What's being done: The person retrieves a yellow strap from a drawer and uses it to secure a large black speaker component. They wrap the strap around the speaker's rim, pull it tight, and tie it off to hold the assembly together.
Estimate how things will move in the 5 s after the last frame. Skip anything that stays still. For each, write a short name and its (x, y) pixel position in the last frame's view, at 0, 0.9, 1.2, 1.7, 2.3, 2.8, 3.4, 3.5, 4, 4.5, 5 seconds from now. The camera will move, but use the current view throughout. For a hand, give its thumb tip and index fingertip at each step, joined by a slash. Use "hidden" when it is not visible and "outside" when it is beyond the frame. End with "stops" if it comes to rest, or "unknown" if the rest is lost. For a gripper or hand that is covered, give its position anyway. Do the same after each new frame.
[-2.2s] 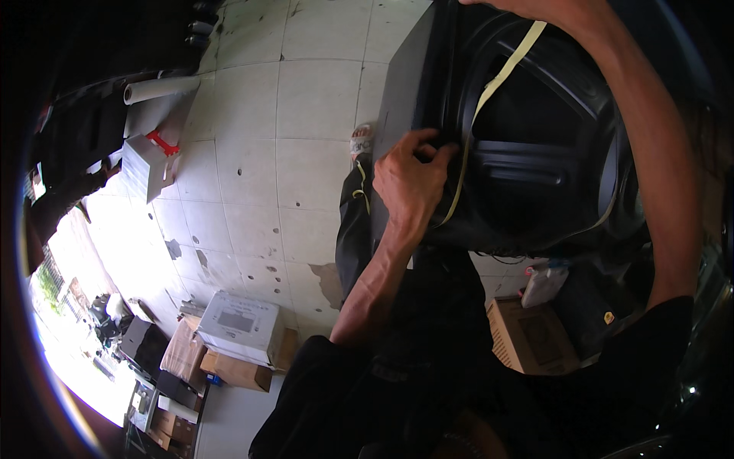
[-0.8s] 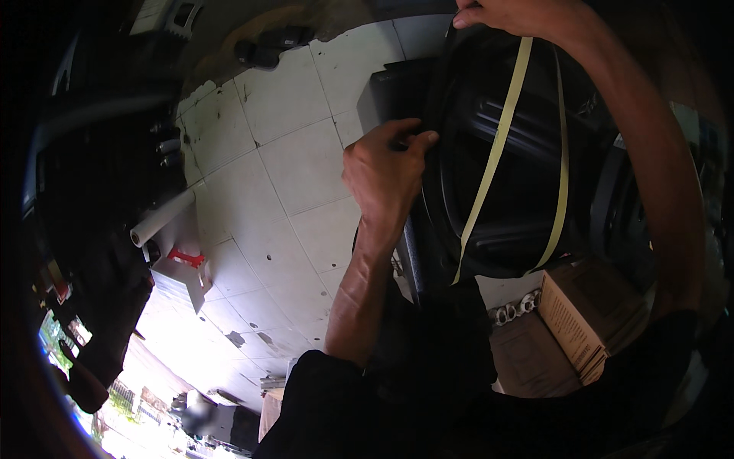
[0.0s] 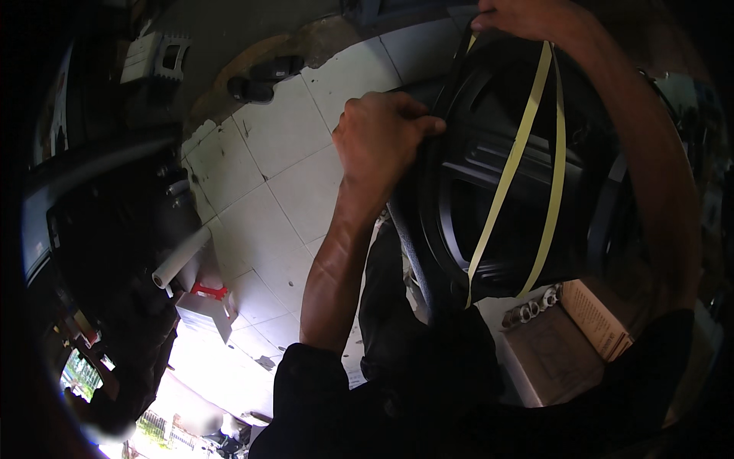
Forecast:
long yellow strap: (522, 138) (548, 134) (550, 135) (546, 135) (520, 124) (479, 129) (470, 118) (482, 108) (528, 122) (530, 127) (518, 122)
left hand: (436, 125)/(418, 116) (456, 87)/(435, 74) (467, 72)/(448, 57) (455, 78)/(431, 58) (515, 249)/(494, 231) (547, 251)/(526, 211) (491, 86)/(474, 72) (454, 57)/(439, 44) (461, 60)/(447, 50) (467, 60)/(452, 52) (479, 51)/(466, 42)
right hand: (483, 28)/(499, 26) (529, 27)/(544, 33) (532, 26)/(546, 30) (542, 29)/(554, 36) (535, 10)/(545, 19) outside (532, 14)/(529, 14) (531, 16)/(525, 14) (571, 26)/(567, 27) (575, 21)/(569, 17) (587, 36)/(582, 32)

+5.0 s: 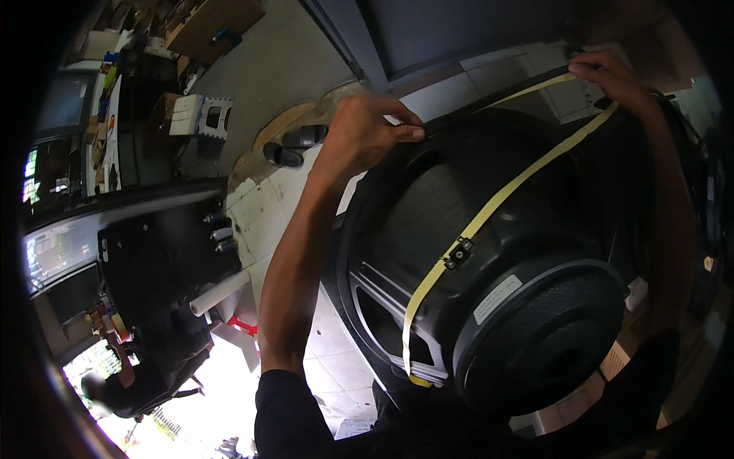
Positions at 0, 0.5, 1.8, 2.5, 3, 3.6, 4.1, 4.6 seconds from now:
long yellow strap: (505, 194) (512, 190) (526, 221) (509, 172) (541, 152) (577, 191) (591, 290) (583, 287)
left hand: (423, 134)/(413, 125) (448, 122)/(441, 111) (504, 123)/(502, 114) (359, 214)/(334, 215) (343, 196)/(330, 186) (541, 173)/(510, 156) outside/(553, 436) (556, 92)/(524, 82)
right hand: (573, 69)/(572, 65) (611, 90)/(609, 89) (670, 174)/(672, 172) (671, 183)/(673, 175) (634, 221)/(635, 207) (601, 152)/(595, 139) (612, 163)/(600, 155) (595, 151)/(593, 150)

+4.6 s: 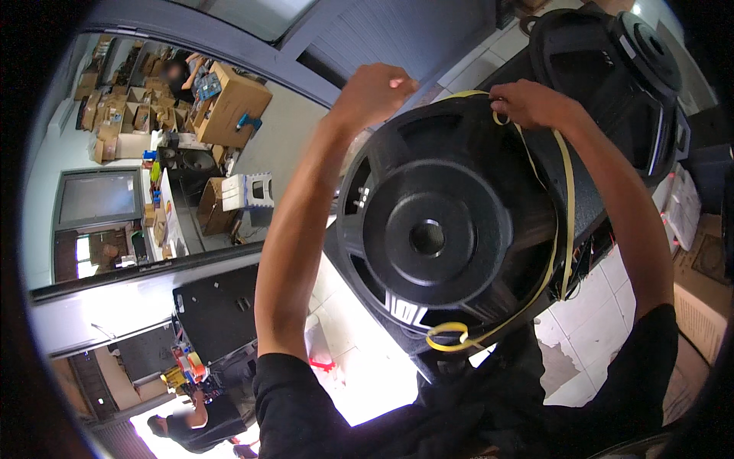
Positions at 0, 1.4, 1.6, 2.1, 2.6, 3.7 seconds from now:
long yellow strap: (553, 218) (512, 105) (542, 111) (556, 178) (562, 178) (585, 224)
left hand: (415, 88)/(404, 93) (505, 116)/(498, 109) (541, 118)/(530, 110) (558, 78)/(555, 77) (419, 120)/(422, 114) (468, 121)/(471, 116)
right hand: (493, 104)/(500, 103) (487, 128)/(499, 131) (489, 127)/(500, 124) (493, 111)/(506, 118) (505, 112)/(515, 122) (574, 164)/(576, 175)

